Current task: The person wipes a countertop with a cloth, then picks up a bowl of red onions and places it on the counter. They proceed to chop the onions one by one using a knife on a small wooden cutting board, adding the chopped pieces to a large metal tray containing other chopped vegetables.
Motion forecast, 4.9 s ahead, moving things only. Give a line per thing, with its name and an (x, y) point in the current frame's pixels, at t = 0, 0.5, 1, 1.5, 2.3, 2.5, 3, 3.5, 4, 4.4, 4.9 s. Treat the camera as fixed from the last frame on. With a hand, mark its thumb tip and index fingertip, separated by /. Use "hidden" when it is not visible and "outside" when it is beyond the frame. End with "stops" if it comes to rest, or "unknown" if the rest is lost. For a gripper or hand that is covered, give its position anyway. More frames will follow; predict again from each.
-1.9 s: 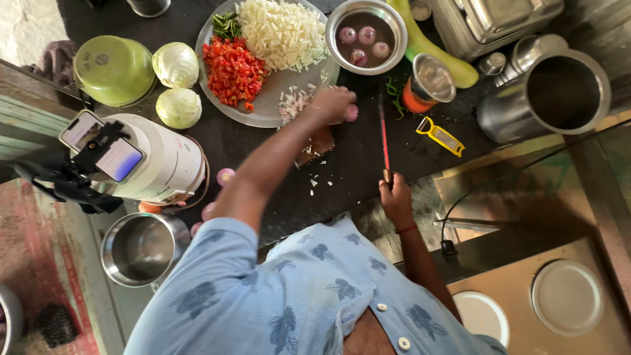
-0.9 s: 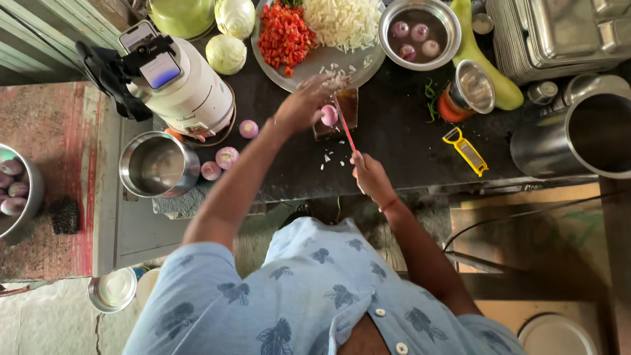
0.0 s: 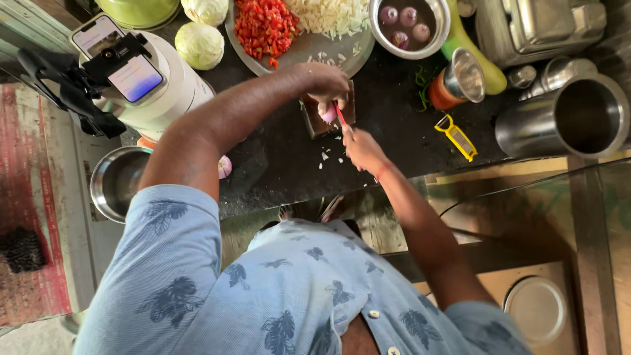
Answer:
red-bladed kitchen knife: (341, 117) (338, 116) (340, 114) (340, 113) (336, 119) (335, 116) (336, 115) (340, 117) (345, 119) (339, 109) (336, 106)
left hand: (318, 114)/(338, 110) (319, 113)/(332, 109) (322, 111)/(338, 107) (322, 116)/(337, 110) (325, 116)/(334, 113) (323, 116)/(333, 111) (325, 119)/(334, 113) (326, 113)/(332, 108) (326, 119)/(325, 107) (327, 104)/(326, 104) (329, 104)/(326, 98)
right hand: (344, 126)/(345, 147) (342, 124)/(348, 147) (339, 117)/(342, 143) (343, 124)/(349, 145) (336, 126)/(345, 149) (339, 123)/(349, 144) (338, 126)/(347, 141) (348, 132)/(368, 151) (349, 154)/(354, 126) (345, 153)/(350, 124) (341, 138)/(343, 105)

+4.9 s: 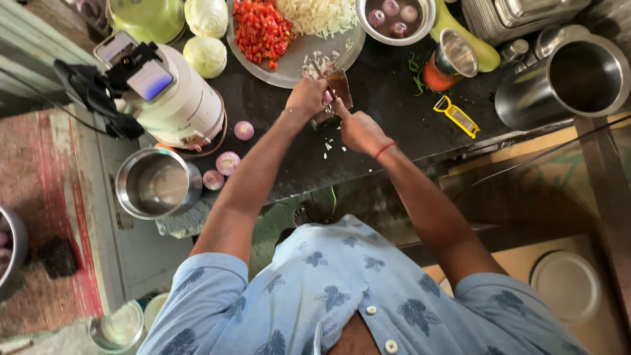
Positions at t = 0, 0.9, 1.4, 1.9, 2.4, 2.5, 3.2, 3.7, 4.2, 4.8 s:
red-bladed kitchen knife: (334, 98) (321, 85) (324, 90) (318, 88) (319, 91) (320, 93) (319, 96) (313, 89) (318, 96) (362, 84)
left hand: (328, 97)/(324, 93) (321, 95)/(318, 89) (318, 93)/(318, 89) (317, 96)/(315, 94) (315, 97)/(316, 96) (315, 97)/(315, 97) (315, 98)/(314, 97) (317, 102)/(315, 100) (314, 101)/(314, 101) (328, 108)/(331, 93)
right hand: (342, 128)/(341, 97) (334, 124)/(331, 89) (336, 131)/(331, 95) (336, 129)/(330, 92) (338, 131)/(330, 94) (337, 134)/(330, 97) (335, 129)/(326, 94) (331, 124)/(323, 88) (330, 130)/(326, 97) (362, 122)/(366, 88)

